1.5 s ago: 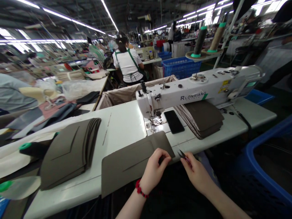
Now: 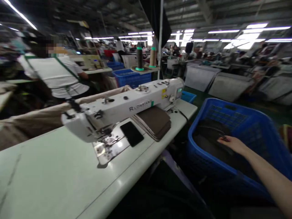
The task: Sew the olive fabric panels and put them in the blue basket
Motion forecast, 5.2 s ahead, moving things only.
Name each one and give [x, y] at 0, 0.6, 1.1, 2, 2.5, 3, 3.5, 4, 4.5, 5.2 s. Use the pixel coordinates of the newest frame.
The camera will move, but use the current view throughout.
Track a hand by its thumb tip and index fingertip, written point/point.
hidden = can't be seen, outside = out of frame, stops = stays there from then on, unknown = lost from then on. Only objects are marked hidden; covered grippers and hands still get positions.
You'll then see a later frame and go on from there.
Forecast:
olive fabric panel: [220, 150] [222, 150] [141, 185] [101, 196] [103, 190] [104, 190] [102, 189] [101, 183] [98, 174] [89, 159]
thread snips: [224, 139] [220, 143] [188, 148] [111, 160] stops
right hand: [219, 140]/[220, 142] [220, 146]/[223, 148] unknown

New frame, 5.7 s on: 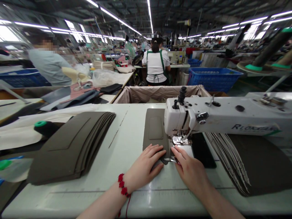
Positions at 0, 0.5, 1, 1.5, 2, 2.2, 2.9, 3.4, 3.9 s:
olive fabric panel: [158, 133] [156, 125] [156, 124] [156, 124] [156, 123] [156, 124] [129, 197] [140, 191] [140, 195]
thread snips: [174, 160] [174, 160] [174, 160] [174, 160] [174, 160] [175, 161] [210, 200] outside outside
left hand: [163, 165]/[168, 152] [164, 163]/[166, 146] unknown
right hand: [179, 161]/[172, 148] [179, 161]/[172, 149] [179, 161]/[172, 149] [179, 161]/[172, 149] [178, 161]/[172, 149] [179, 161]/[172, 149] [205, 199]/[199, 200] outside outside

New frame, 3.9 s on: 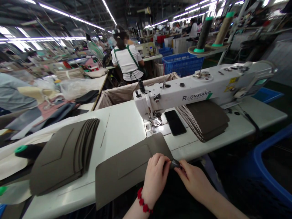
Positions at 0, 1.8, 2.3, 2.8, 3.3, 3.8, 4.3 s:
olive fabric panel: [132, 168] hidden hidden [55, 158] stops
olive fabric panel: hidden outside outside [160, 170] [137, 168] [145, 156] [146, 154]
thread snips: [178, 165] outside outside [196, 178] [170, 151] [156, 136] [155, 137]
right hand: [178, 168]/[179, 171] outside outside [186, 181]/[181, 176] [155, 137]/[146, 131] [159, 136]/[154, 130] [160, 137]/[153, 131]

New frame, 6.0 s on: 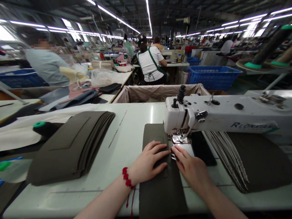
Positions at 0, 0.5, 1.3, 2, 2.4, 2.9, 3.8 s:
olive fabric panel: [161, 164] [159, 149] [157, 130] [156, 122] [156, 122] [152, 134] [139, 205]
thread snips: [174, 157] [174, 157] [174, 156] [175, 157] [175, 157] [176, 158] outside
left hand: [166, 165]/[172, 152] [166, 164]/[171, 152] [165, 160]/[171, 150] [165, 156]/[168, 142] [165, 156]/[166, 139] [160, 144]/[157, 133] [170, 211]/[180, 185]
right hand: [180, 159]/[173, 148] [180, 160]/[173, 148] [179, 159]/[173, 148] [180, 160]/[173, 148] [180, 160]/[173, 149] [180, 160]/[173, 150] outside

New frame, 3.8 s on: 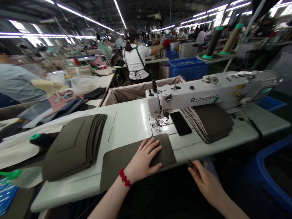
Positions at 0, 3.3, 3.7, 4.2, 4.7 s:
olive fabric panel: [137, 161] [71, 144] stops
olive fabric panel: hidden [183, 160] [154, 158] [155, 155] [153, 152]
thread snips: [193, 165] [231, 181] [161, 138] stops
left hand: [161, 165]/[165, 148] [156, 160]/[154, 143] [148, 162]/[153, 150] [156, 148]/[153, 131] [157, 147]/[156, 129]
right hand: [191, 169]/[190, 168] [215, 180]/[221, 186] [165, 140]/[158, 132] [166, 136]/[161, 129] [166, 137]/[159, 130]

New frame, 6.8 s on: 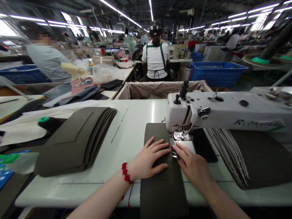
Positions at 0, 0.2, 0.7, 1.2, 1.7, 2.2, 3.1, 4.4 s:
olive fabric panel: [162, 164] [161, 158] [160, 145] [158, 132] [158, 123] [158, 121] [157, 120] [139, 197]
thread snips: [175, 155] [175, 155] [176, 156] [176, 156] [176, 156] [177, 157] [177, 157] outside
left hand: [167, 167]/[173, 150] [167, 167]/[173, 151] [166, 164]/[172, 149] [166, 164]/[170, 147] [166, 159]/[169, 142] [166, 157]/[167, 139] [166, 158]/[166, 138] [156, 211]/[165, 182]
right hand: [182, 158]/[173, 146] [182, 158]/[173, 146] [182, 158]/[174, 146] [182, 158]/[174, 146] [182, 158]/[174, 147] [182, 159]/[174, 147] [182, 158]/[174, 147] outside

